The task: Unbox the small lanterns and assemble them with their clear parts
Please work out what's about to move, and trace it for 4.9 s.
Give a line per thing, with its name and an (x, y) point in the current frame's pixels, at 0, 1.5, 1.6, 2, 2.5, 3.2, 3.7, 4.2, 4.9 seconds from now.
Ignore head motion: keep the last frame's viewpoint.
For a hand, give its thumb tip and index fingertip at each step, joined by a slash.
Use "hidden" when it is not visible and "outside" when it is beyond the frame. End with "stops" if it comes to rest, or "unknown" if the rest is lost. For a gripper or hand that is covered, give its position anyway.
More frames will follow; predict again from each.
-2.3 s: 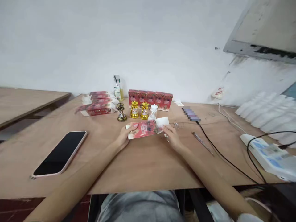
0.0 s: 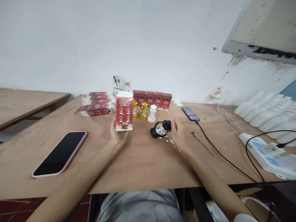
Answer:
red lantern box: (124, 112) (133, 120) (134, 120) (133, 121) (124, 114) (133, 119) (102, 111) (93, 114) (79, 120)
black lantern: (161, 129) (152, 125) stops
bronze lantern: (102, 133) (102, 133) (102, 133) (102, 133) (102, 133) (102, 133) (102, 133) (102, 133) (109, 136)
left hand: (116, 115)/(124, 115) (138, 128)/(140, 124) (138, 129)/(140, 125) (138, 127)/(138, 124) (131, 119)/(133, 118) (137, 124)/(140, 124) (110, 110)/(115, 111) unknown
right hand: (172, 120)/(170, 126) (141, 140)/(152, 128) (142, 139)/(152, 128) (141, 140)/(148, 133) (142, 143)/(141, 141) (140, 145)/(137, 138) (142, 143)/(142, 142) (140, 147)/(139, 145) (139, 148)/(137, 143)

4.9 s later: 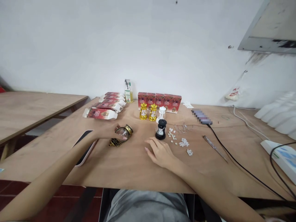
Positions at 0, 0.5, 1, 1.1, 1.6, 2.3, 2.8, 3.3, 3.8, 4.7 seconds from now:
black lantern: (161, 129) (161, 129) (161, 130) (161, 129) (155, 132) (153, 130) (152, 132) (150, 129) (148, 129) (148, 134)
bronze lantern: (121, 135) (133, 121) (131, 113) stops
left hand: (121, 125)/(117, 124) (131, 126)/(132, 118) (132, 113)/(137, 102) (137, 118)/(138, 100) (155, 137)/(156, 133) (155, 133)/(150, 131) (151, 128)/(148, 132) (148, 126)/(145, 129) (148, 126)/(145, 126) (153, 137)/(154, 126)
right hand: (148, 149)/(146, 144) (158, 133)/(162, 121) (159, 134)/(160, 122) (157, 133)/(162, 121) (154, 138)/(162, 123) (156, 136)/(159, 137) (166, 124)/(166, 132) (190, 115)/(185, 119) (193, 126)/(191, 128) (162, 132)/(162, 130)

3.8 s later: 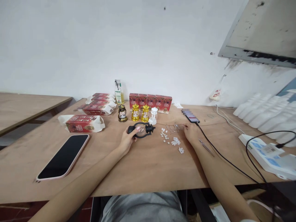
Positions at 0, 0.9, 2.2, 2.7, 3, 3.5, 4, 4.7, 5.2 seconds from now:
black lantern: (141, 130) (141, 135) (145, 138) stops
bunch of white plastic covers: (176, 142) (176, 142) (176, 142) (176, 142) (176, 142) (171, 140) (176, 140) (183, 140) (183, 140)
white battery cover: hidden (143, 134) (148, 138) stops
left hand: (140, 128)/(137, 128) (146, 138)/(147, 127) (148, 143)/(148, 132) stops
right hand: (183, 126)/(182, 127) (155, 133)/(155, 130) (164, 124)/(163, 128) (165, 131)/(163, 131) (168, 153)/(166, 154) (171, 148)/(170, 148) (175, 137)/(175, 138) (157, 136)/(161, 135) (158, 136)/(159, 137)

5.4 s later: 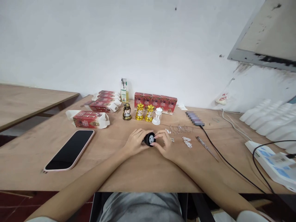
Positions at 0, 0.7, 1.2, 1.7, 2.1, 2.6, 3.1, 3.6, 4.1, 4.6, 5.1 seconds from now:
left hand: (152, 143)/(152, 132) (150, 143)/(151, 131) (149, 145)/(153, 130) (149, 144)/(154, 132) (149, 143)/(154, 132) (151, 145)/(151, 135) (153, 160)/(155, 127) (147, 146)/(155, 134) (145, 148)/(153, 138) (145, 149)/(152, 141) (145, 149)/(152, 141)
right hand: (154, 141)/(155, 138) (153, 142)/(151, 135) (153, 146)/(149, 137) (153, 146)/(149, 137) (153, 147)/(149, 137) (153, 144)/(152, 134) (150, 151)/(152, 133) (149, 150)/(157, 136) (148, 150)/(154, 139) (149, 150)/(157, 146) (149, 148)/(154, 139)

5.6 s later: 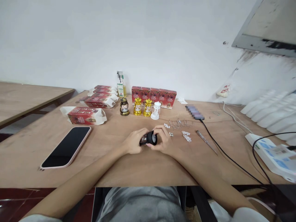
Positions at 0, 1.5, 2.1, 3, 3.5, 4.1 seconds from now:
white battery cover: (154, 138) (155, 138) (166, 141) (183, 145) stops
left hand: (143, 145)/(148, 139) (142, 147)/(151, 138) (141, 143)/(151, 132) stops
right hand: (148, 145)/(153, 136) (156, 135)/(158, 137) (175, 127)/(173, 126) (158, 142)/(160, 143) (153, 140)/(153, 141) (150, 146)/(153, 140)

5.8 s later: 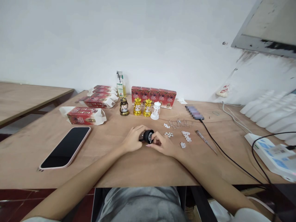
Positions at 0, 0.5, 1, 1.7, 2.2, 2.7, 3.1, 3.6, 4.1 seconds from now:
black lantern: (146, 136) (142, 130) (143, 128) (126, 120) (118, 111) (119, 113) stops
red lantern box: (171, 99) (171, 99) (171, 99) (171, 99) (171, 99) (171, 99) (169, 99) (176, 97) (148, 137)
left hand: (139, 142)/(150, 134) (140, 134)/(149, 125) (148, 130)/(152, 128) (129, 122)/(136, 121) (127, 117)/(133, 112) (137, 128)/(138, 130) (137, 131)/(137, 132) (138, 134)/(139, 133) (157, 125)/(161, 118)
right hand: (148, 147)/(152, 142) (154, 137)/(154, 131) (153, 135)/(152, 135) (153, 136)/(154, 137) (165, 129)/(166, 132) (166, 119)/(168, 121) (170, 88)/(171, 89) (177, 94)/(183, 88) (146, 142)/(151, 124)

